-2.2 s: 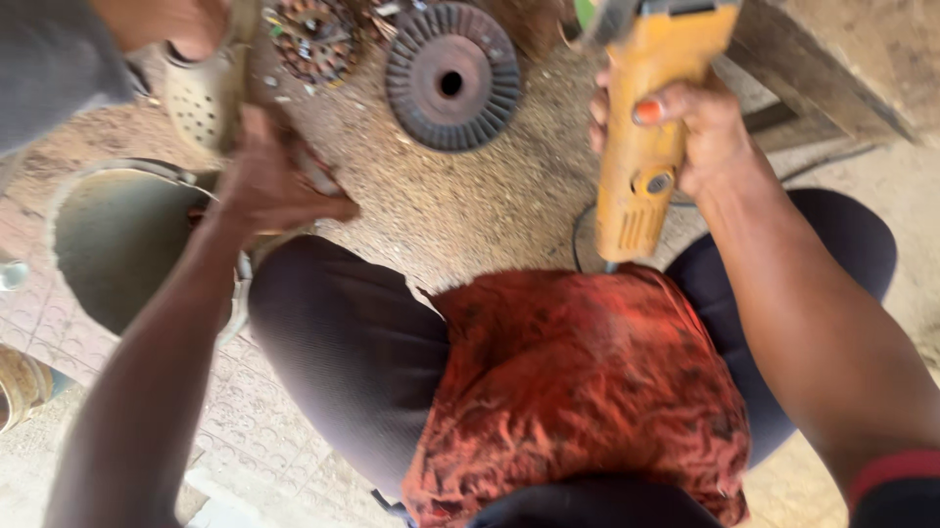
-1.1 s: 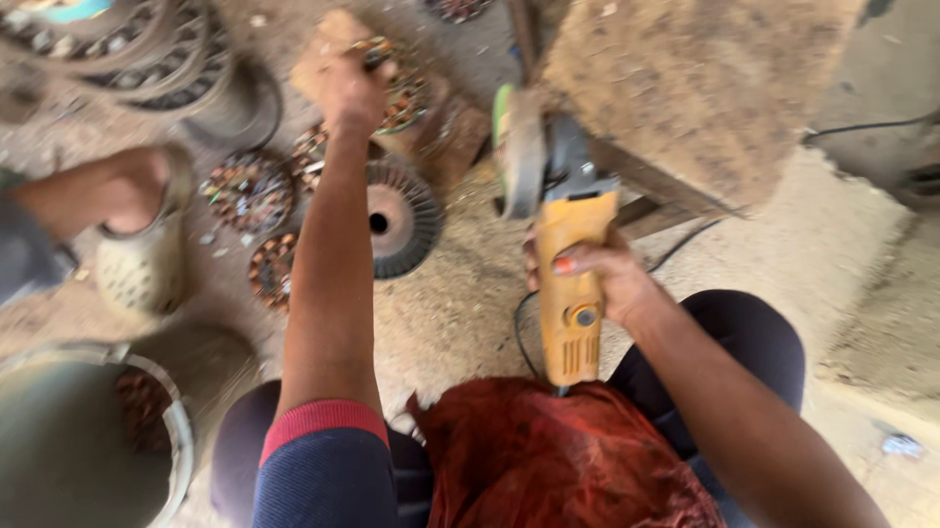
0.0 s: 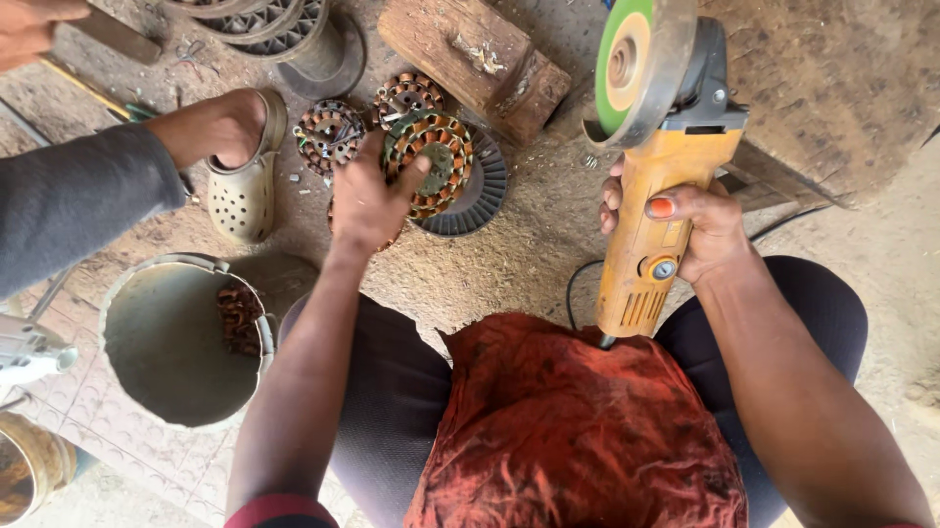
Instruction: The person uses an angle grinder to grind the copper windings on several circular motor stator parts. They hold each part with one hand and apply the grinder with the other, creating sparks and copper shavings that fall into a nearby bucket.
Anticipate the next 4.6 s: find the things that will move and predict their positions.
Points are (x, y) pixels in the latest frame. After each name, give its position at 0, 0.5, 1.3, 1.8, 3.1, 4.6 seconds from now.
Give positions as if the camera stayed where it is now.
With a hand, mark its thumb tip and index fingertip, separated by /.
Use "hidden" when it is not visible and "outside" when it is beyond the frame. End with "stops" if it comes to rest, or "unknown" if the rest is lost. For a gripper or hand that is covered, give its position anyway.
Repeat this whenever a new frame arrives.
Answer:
yellow angle grinder with green disc: (668, 158) (658, 159) (598, 187) (589, 211) (557, 214) (561, 205)
large green stator with copper coils: (426, 164) (414, 158) (429, 193) (409, 191) (430, 180) (430, 180)
left hand: (419, 159)/(384, 148) (378, 136)/(396, 146) (475, 241)/(416, 135) (457, 235)/(419, 110) (461, 216)/(442, 133) (464, 216)/(439, 125)
right hand: (664, 209)/(619, 168) (656, 206)/(614, 165) (609, 230)/(572, 199) (604, 248)/(565, 227) (572, 251)/(541, 230) (574, 242)/(548, 227)

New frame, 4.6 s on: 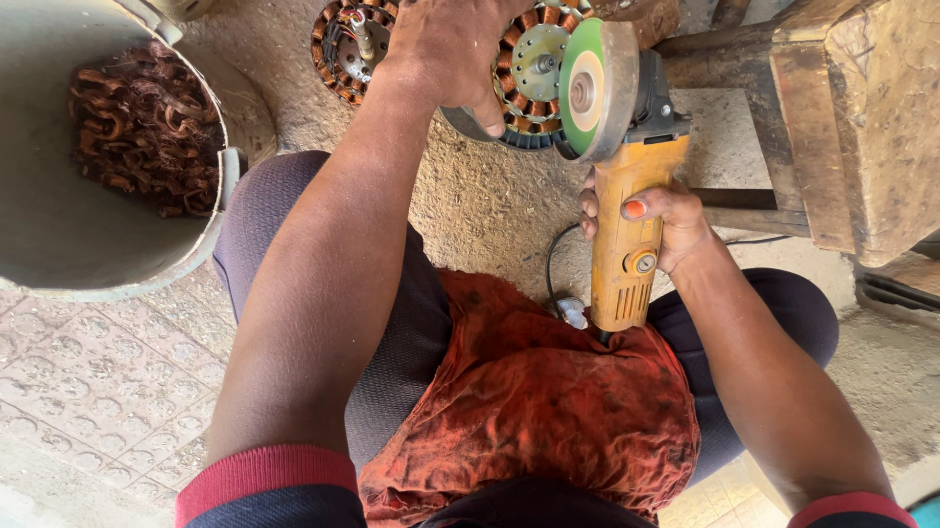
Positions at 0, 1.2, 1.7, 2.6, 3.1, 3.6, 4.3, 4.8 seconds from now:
yellow angle grinder with green disc: (634, 167) (629, 170) (639, 183) (641, 186) (638, 186) (634, 190) (631, 187) (647, 178)
left hand: (491, 124)/outside (488, 125)/outside (494, 121)/(514, 0) (499, 130)/outside (502, 131)/outside (498, 135)/outside (498, 134)/outside (487, 133)/outside
right hand: (638, 210)/(596, 182) (631, 209)/(590, 184) (641, 223)/(601, 191) (643, 227)/(598, 198) (643, 228)/(598, 201) (634, 227)/(599, 195) (633, 227)/(598, 193) (650, 221)/(606, 192)

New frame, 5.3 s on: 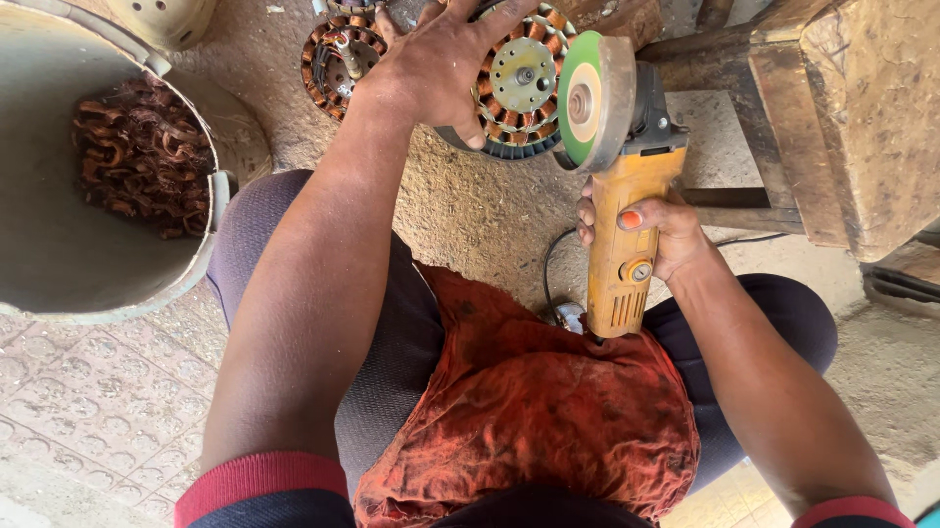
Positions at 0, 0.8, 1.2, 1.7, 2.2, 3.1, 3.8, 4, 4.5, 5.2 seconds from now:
yellow angle grinder with green disc: (630, 177) (624, 177) (622, 176) (621, 175) (617, 173) (623, 202) stops
right hand: (633, 220)/(592, 191) (627, 218)/(586, 189) (626, 217)/(586, 188) (623, 216)/(582, 189) (619, 212)/(582, 184) (628, 242)/(590, 208) stops

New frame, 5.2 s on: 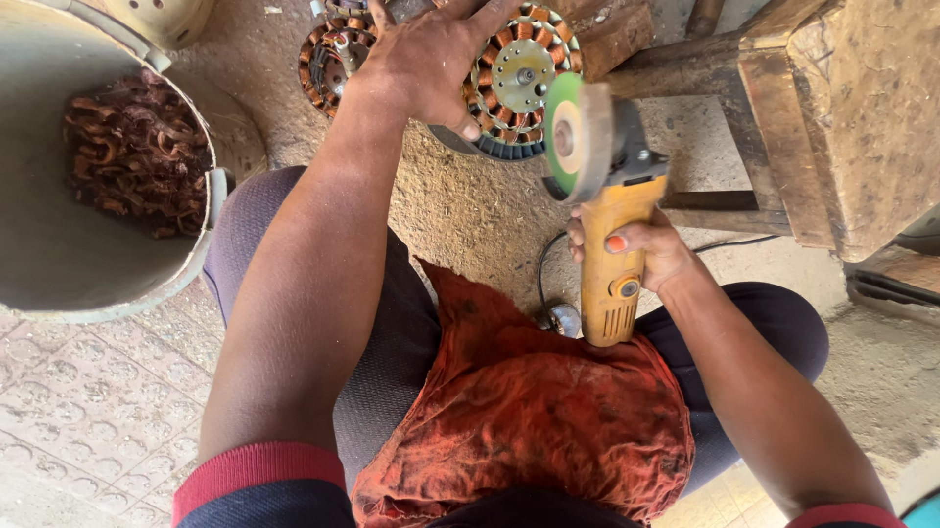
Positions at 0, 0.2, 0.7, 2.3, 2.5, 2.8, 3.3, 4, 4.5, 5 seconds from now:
yellow angle grinder with green disc: (614, 205) (633, 186) (632, 182) (623, 183) (620, 180) (620, 180) (617, 179) (619, 175) (619, 179) (621, 188)
left hand: (468, 138)/outside (479, 154)/outside (478, 156)/(514, 2) (476, 137)/(503, 13) (481, 136)/(505, 12) (482, 136)/(502, 16) (483, 138)/(506, 14) (482, 140)/(508, 12) (481, 142)/(507, 10) (479, 134)/(505, 10)
right hand: (616, 244)/(578, 210) (636, 229)/(592, 198) (635, 225)/(594, 193) (627, 224)/(591, 188) (623, 222)/(587, 192) (624, 222)/(586, 193) (620, 221)/(585, 191) (624, 217)/(585, 188) (621, 218)/(585, 190) (624, 228)/(586, 199)

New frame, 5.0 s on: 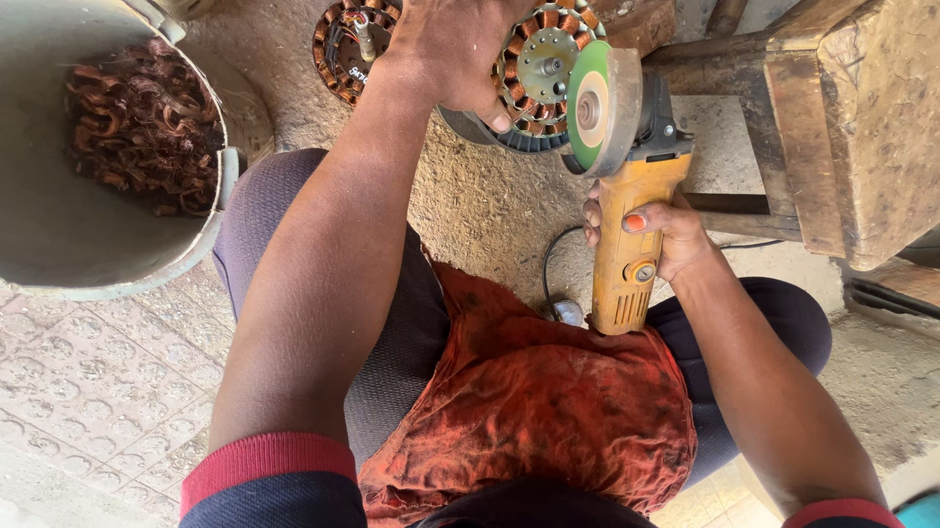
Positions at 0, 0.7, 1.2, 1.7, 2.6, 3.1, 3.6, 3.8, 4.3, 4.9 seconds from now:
left hand: (493, 123)/outside (494, 123)/(525, 1) (514, 143)/outside (493, 143)/outside (489, 144)/outside (490, 140)/outside (487, 137)/outside (490, 135)/outside (488, 135)/outside (492, 123)/outside

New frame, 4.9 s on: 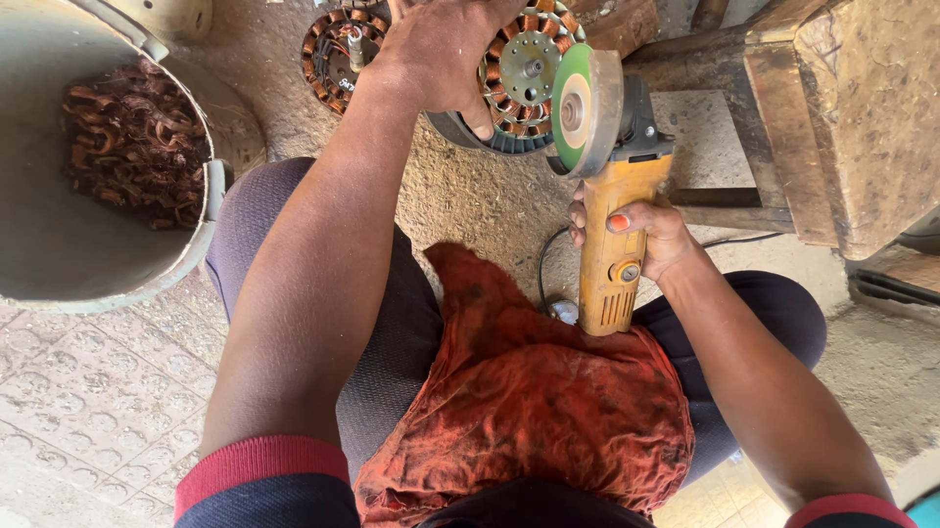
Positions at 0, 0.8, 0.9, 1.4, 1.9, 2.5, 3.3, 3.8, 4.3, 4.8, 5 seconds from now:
yellow angle grinder with green disc: (618, 183) (617, 192) (616, 193) (635, 180) (636, 176) (622, 172) (622, 172) (624, 172) (621, 171) stops
left hand: (482, 126)/(520, 0) (479, 128)/outside (481, 128)/outside (485, 149)/outside (485, 145)/outside (471, 136)/(523, 1) stops

